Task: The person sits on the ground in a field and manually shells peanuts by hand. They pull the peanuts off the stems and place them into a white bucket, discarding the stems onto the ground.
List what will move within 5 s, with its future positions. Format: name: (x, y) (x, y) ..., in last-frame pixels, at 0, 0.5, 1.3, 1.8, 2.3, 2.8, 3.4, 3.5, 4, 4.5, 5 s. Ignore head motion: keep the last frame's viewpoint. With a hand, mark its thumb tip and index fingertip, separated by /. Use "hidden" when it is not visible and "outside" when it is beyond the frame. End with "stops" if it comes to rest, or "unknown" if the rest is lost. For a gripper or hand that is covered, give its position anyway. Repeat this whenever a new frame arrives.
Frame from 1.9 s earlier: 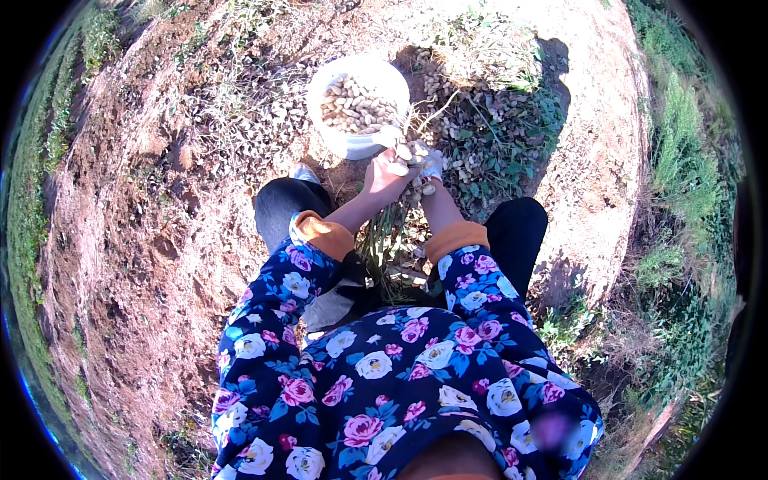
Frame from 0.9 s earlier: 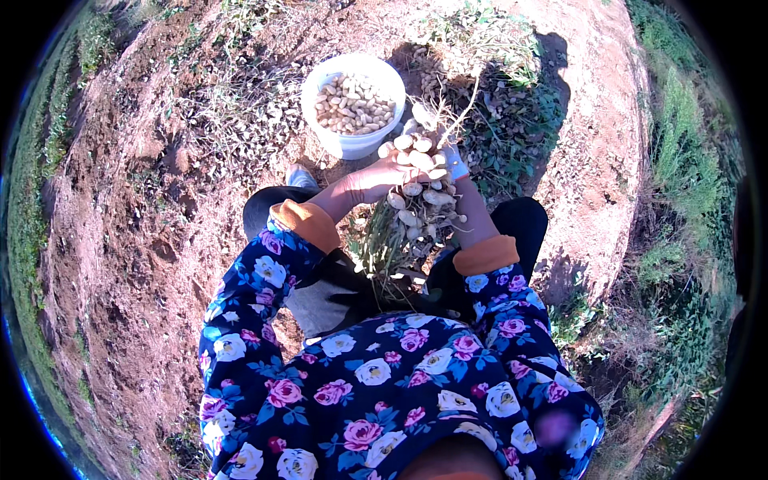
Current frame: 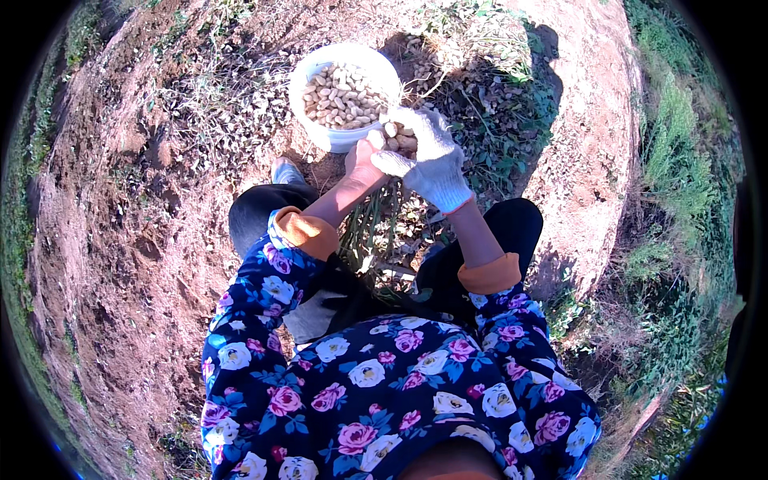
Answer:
uprooted peanut plant with long taproot: (384, 180) (388, 186) (387, 189) (387, 185) (385, 182) (392, 184) (393, 179) (395, 176) (396, 175) (381, 180) (367, 207)
left hand: (396, 140)/(397, 133) (412, 161)/(397, 153) (411, 157)/(404, 148) (408, 156)/(400, 150) (407, 151)/(395, 147) (422, 155)/(416, 140) (417, 151)/(415, 143) (419, 152)/(422, 143) (414, 155)/(419, 147) (400, 152)/(402, 147) (366, 168)/(369, 160)
right hand: (381, 153)/(402, 117) (402, 131)/(405, 123) (394, 139)/(405, 131) (433, 135)/(428, 124) (407, 162)/(406, 149) (374, 80)/(377, 57) (419, 140)/(425, 126) (455, 115)/(441, 122) (431, 145)/(420, 134) (455, 104)/(452, 104) (399, 168)/(387, 156)

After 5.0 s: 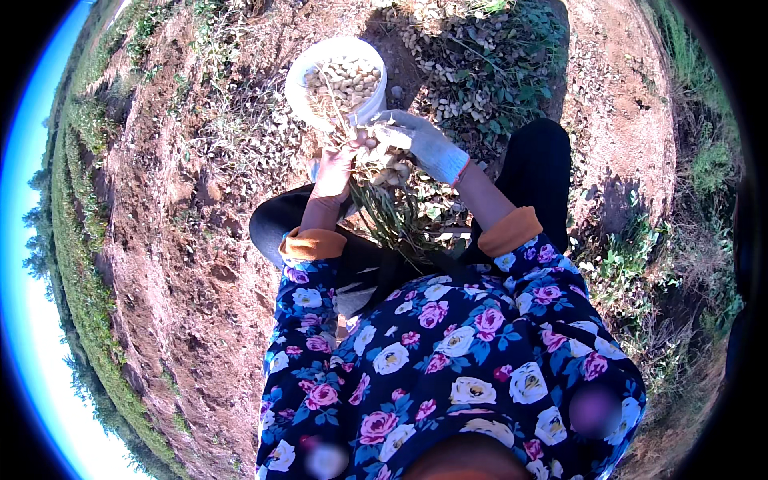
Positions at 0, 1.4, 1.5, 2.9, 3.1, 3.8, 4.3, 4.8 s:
left hand: (359, 140)/(363, 133) (369, 162)/(369, 145) (369, 163)/(368, 146) (357, 151)/(360, 144) (363, 153)/(364, 146) (360, 157)/(368, 148) (367, 156)/(373, 147) (381, 156)/(381, 141)
right hand: (384, 129)/(373, 124) (380, 126)/(368, 142) (376, 127)/(366, 143) (381, 89)/(380, 96) (373, 140)/(369, 131) (414, 137)/(401, 134) (394, 148)/(396, 151) (405, 136)/(407, 137)

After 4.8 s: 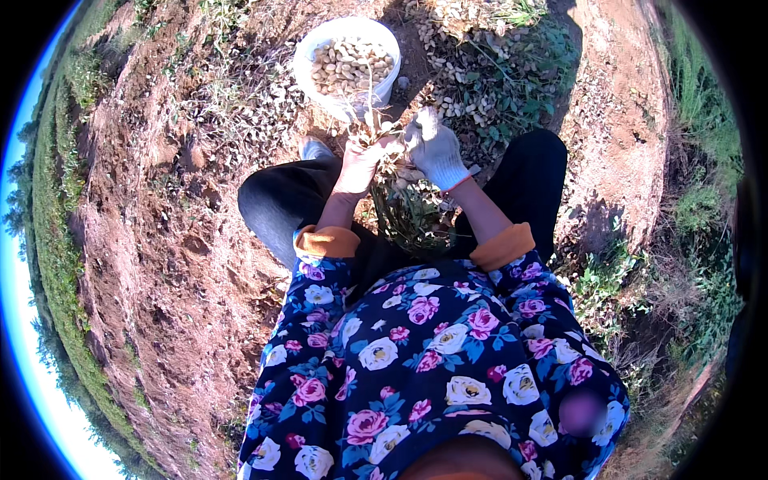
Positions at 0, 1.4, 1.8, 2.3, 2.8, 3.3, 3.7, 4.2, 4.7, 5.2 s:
uprooted peanut plant with long taproot: (390, 168) (390, 171) (374, 172) (379, 173) (378, 175) (370, 179) (373, 174) (376, 179) (370, 174) (366, 155)
left hand: (389, 145)/(390, 129) (388, 147)/(395, 138) (370, 136)/(373, 126) (375, 135)/(380, 130) (364, 128)/(369, 127) (344, 131)/(349, 132) (346, 126)/(355, 130) (353, 128)/(361, 136) (345, 133)/(350, 136) (350, 130)/(356, 126)
right hand: (414, 128)/(416, 129) (404, 111)/(403, 116) (395, 71)/(411, 55) (396, 123)/(391, 130) (390, 164)/(402, 145) (363, 191)/(377, 194) (402, 192)/(388, 187) (382, 176)/(383, 160) (391, 182)/(395, 164) (346, 204)/(332, 183)

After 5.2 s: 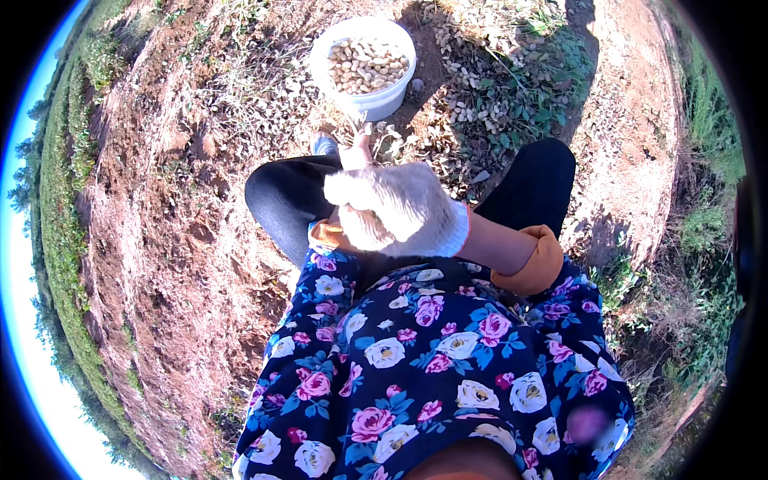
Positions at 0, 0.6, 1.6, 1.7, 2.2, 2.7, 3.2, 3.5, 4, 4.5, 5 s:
uprooted peanut plant with long taproot: (374, 154) (386, 178) (389, 193) (390, 192) (397, 188) (391, 183) (389, 188) (389, 183) (377, 163) (415, 137) (658, 244)
left hand: (360, 128)/(366, 124) (360, 127)/(375, 125) (359, 144)/(364, 145) (361, 142)/(363, 147) (382, 144)/(384, 150) (371, 141)/(378, 149) (361, 134)/(372, 136) (361, 136)/(371, 139) (351, 133)/(365, 131) (354, 105)/(364, 97) (382, 59)/(392, 56)
right hand: (352, 200)/(339, 177) (387, 139)/(379, 136) (409, 150)/(400, 172) (406, 150)/(394, 173) (418, 123)/(413, 125) (436, 120)/(430, 127) (409, 187)/(410, 179) (402, 181)/(418, 180) (381, 208)/(382, 189) (429, 153)/(438, 128) (674, 249)/(671, 246)

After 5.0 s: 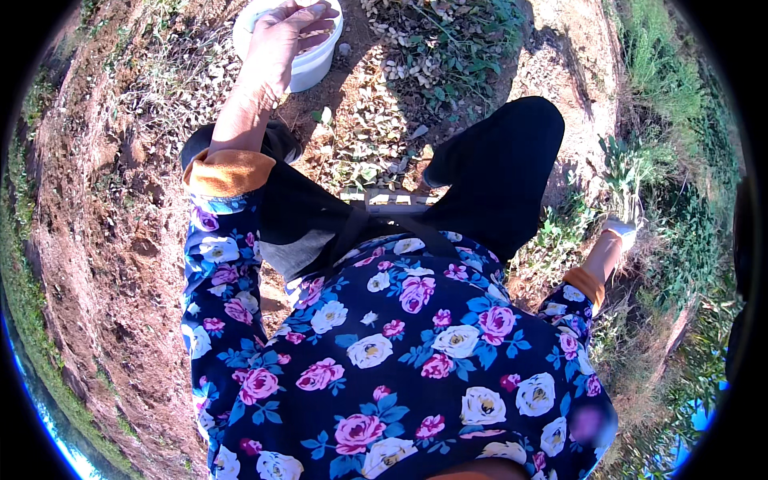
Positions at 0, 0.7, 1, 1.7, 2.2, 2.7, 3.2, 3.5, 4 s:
left hand: (315, 8)/(327, 6) outside outside (423, 51)/(423, 52) (471, 125)/(463, 121) (483, 150)/(478, 137) (457, 122)/(448, 116) (468, 142)/(464, 131) (452, 135)/(455, 125)
right hand: (641, 190)/(638, 187) (455, 89)/(451, 84) (378, 100)/(378, 98) (363, 118)/(368, 122) (381, 116)/(380, 124) (388, 46)/(389, 47) (375, 107)/(383, 109) (380, 93)/(387, 96) outside

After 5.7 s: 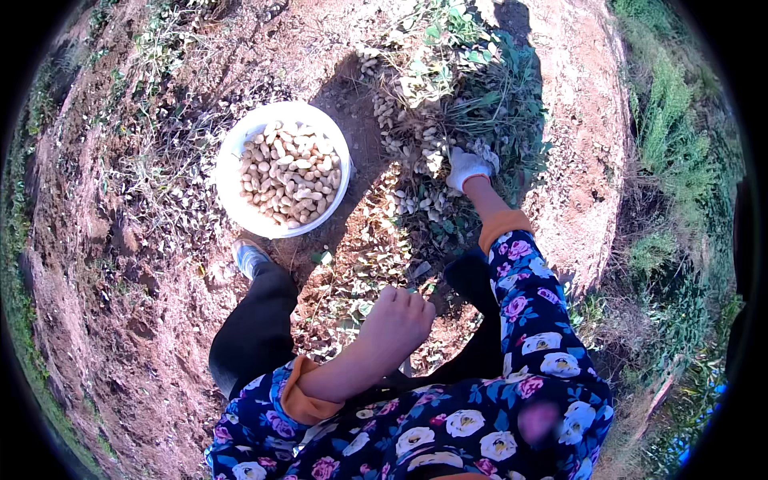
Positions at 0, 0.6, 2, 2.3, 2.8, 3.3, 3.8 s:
leafy peanut plant with pod cluster: (456, 162) (395, 308) (346, 377) (368, 359) (357, 323) (333, 317) (297, 291)
left hand: (414, 324)/(414, 317) (395, 264)/(384, 270) (322, 299)/(325, 278) (343, 268)/(350, 260) (352, 250)/(357, 238) (358, 262)/(358, 240) (294, 226)/(300, 211)
right hand: (456, 175)/(463, 158) (405, 278)/(403, 275) (421, 287)/(391, 278) (441, 255)/(391, 260) (396, 217)/(376, 227) (380, 205)/(365, 214) (296, 179)/(303, 170)

